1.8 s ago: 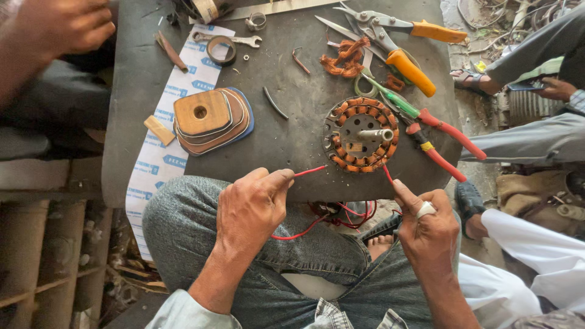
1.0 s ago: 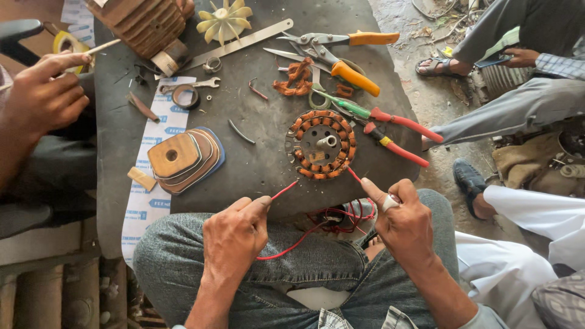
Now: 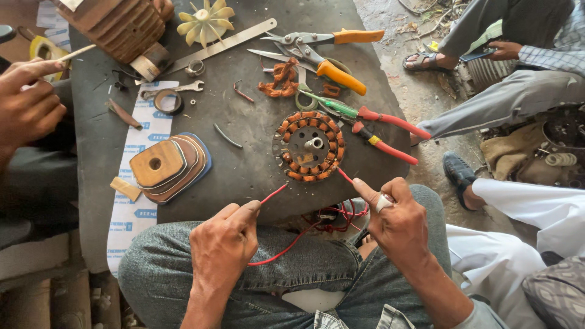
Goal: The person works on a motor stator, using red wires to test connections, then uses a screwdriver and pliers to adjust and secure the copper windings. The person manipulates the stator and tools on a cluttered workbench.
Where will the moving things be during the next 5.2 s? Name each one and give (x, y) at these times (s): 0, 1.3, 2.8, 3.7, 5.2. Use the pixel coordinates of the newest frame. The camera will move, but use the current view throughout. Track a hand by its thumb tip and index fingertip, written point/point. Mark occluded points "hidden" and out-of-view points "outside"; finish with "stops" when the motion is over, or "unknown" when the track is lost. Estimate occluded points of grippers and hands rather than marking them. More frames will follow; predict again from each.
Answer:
red test wire: (346, 177) (334, 184) (333, 181) (336, 179) (340, 180)
right hand: (369, 203)/(356, 179) (362, 213)/(343, 186) (360, 208)/(341, 183) (355, 200)/(345, 179) (360, 196)/(348, 181)

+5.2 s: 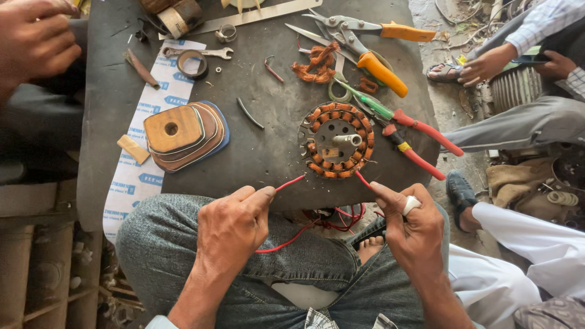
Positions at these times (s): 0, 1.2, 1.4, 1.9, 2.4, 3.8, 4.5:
red test wire: (365, 181) (365, 183) (373, 176) (374, 176) (372, 173) (392, 186) (369, 183)
right hand: (383, 202)/(375, 184) (387, 208)/(376, 185) (391, 198)/(386, 179) (389, 199)/(384, 177) (384, 193)/(383, 177) (395, 208)/(397, 193) (379, 206)/(381, 187)

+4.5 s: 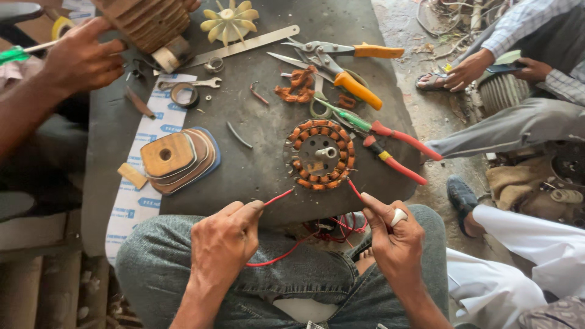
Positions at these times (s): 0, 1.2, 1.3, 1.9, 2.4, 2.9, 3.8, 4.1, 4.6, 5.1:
red test wire: (275, 198) (260, 136) (283, 132) (293, 122) (290, 121) (286, 119) (281, 117) stops
red test wire: (356, 191) (416, 186) (421, 185) (392, 190) (379, 193) (374, 193) (379, 189) (391, 184) (375, 180) (373, 183)
left hand: (259, 213)/(261, 204) (251, 148)/(254, 140) (267, 139)/(272, 140) (279, 131)/(284, 126) (275, 130)/(279, 124) (273, 130)/(275, 122) (269, 130)/(271, 121) stops
right hand: (366, 213)/(367, 194) (420, 207)/(422, 188) (423, 206)/(424, 188) (400, 214)/(399, 196) (390, 220)/(390, 200) (383, 218)/(384, 199) (387, 214)/(388, 196) (397, 209)/(399, 190) (390, 206)/(387, 182) (391, 209)/(385, 187)

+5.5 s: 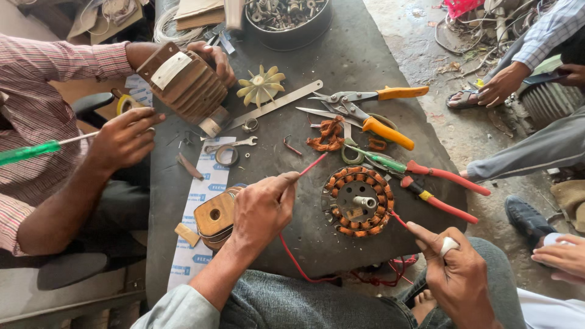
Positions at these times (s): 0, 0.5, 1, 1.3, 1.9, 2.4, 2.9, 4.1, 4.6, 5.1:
red test wire: (308, 168) (306, 169) (303, 170) (302, 170) (303, 173) (285, 183) (310, 241) stops
red test wire: (401, 221) (400, 220) (402, 222) (403, 216) (406, 217) (410, 227) (399, 234) (392, 226) (381, 234) (379, 233)
left hand: (293, 183)/(295, 176) (294, 180)/(297, 173) (292, 182)/(294, 174) (290, 182)/(292, 174) (291, 184)/(293, 177) (273, 203)/(272, 192) (294, 251)/(297, 242) stops
right hand: (418, 244)/(413, 222) (419, 243)/(412, 223) (420, 246)/(413, 226) (426, 242)/(417, 222) (427, 240)/(418, 219) (427, 250)/(421, 230) (422, 258)/(410, 237) (416, 247)/(402, 228) (411, 260)/(390, 235) (408, 259)/(389, 235)

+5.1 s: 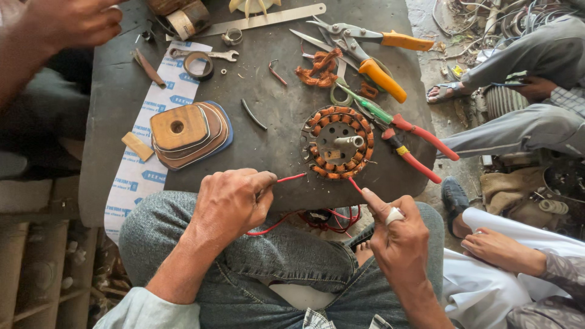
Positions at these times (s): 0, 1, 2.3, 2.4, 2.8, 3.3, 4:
red test wire: (356, 186) (356, 186) (356, 187) (360, 186) (371, 184) stops
right hand: (377, 216)/(367, 189) (377, 217)/(368, 191) (378, 220)/(367, 191) (380, 217)/(372, 190) (391, 219)/(384, 190) (389, 213)/(380, 187) (386, 209)/(380, 186)

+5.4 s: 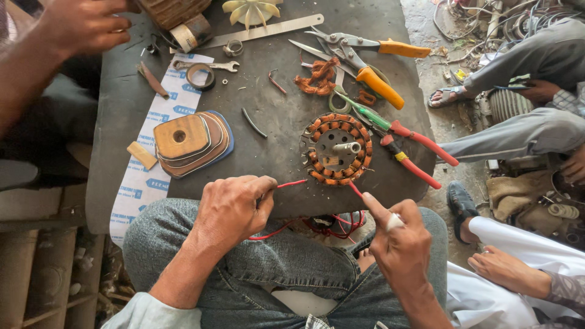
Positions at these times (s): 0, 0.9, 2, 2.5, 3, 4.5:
red test wire: (288, 185) (325, 185) (325, 185) (325, 185) (329, 187) (335, 196)
red test wire: (356, 190) (365, 187) (364, 184) (364, 184) (391, 190) (367, 185)
left hand: (270, 194)/(271, 187) (305, 206)/(310, 193) (303, 212)/(312, 194) (303, 211)/(311, 194) (308, 206)/(313, 195) (321, 216)/(323, 205)
right hand: (380, 219)/(367, 193) (385, 216)/(377, 191) (384, 215)/(377, 188) (384, 215)/(374, 187) (402, 220)/(401, 200) (389, 213)/(376, 188)

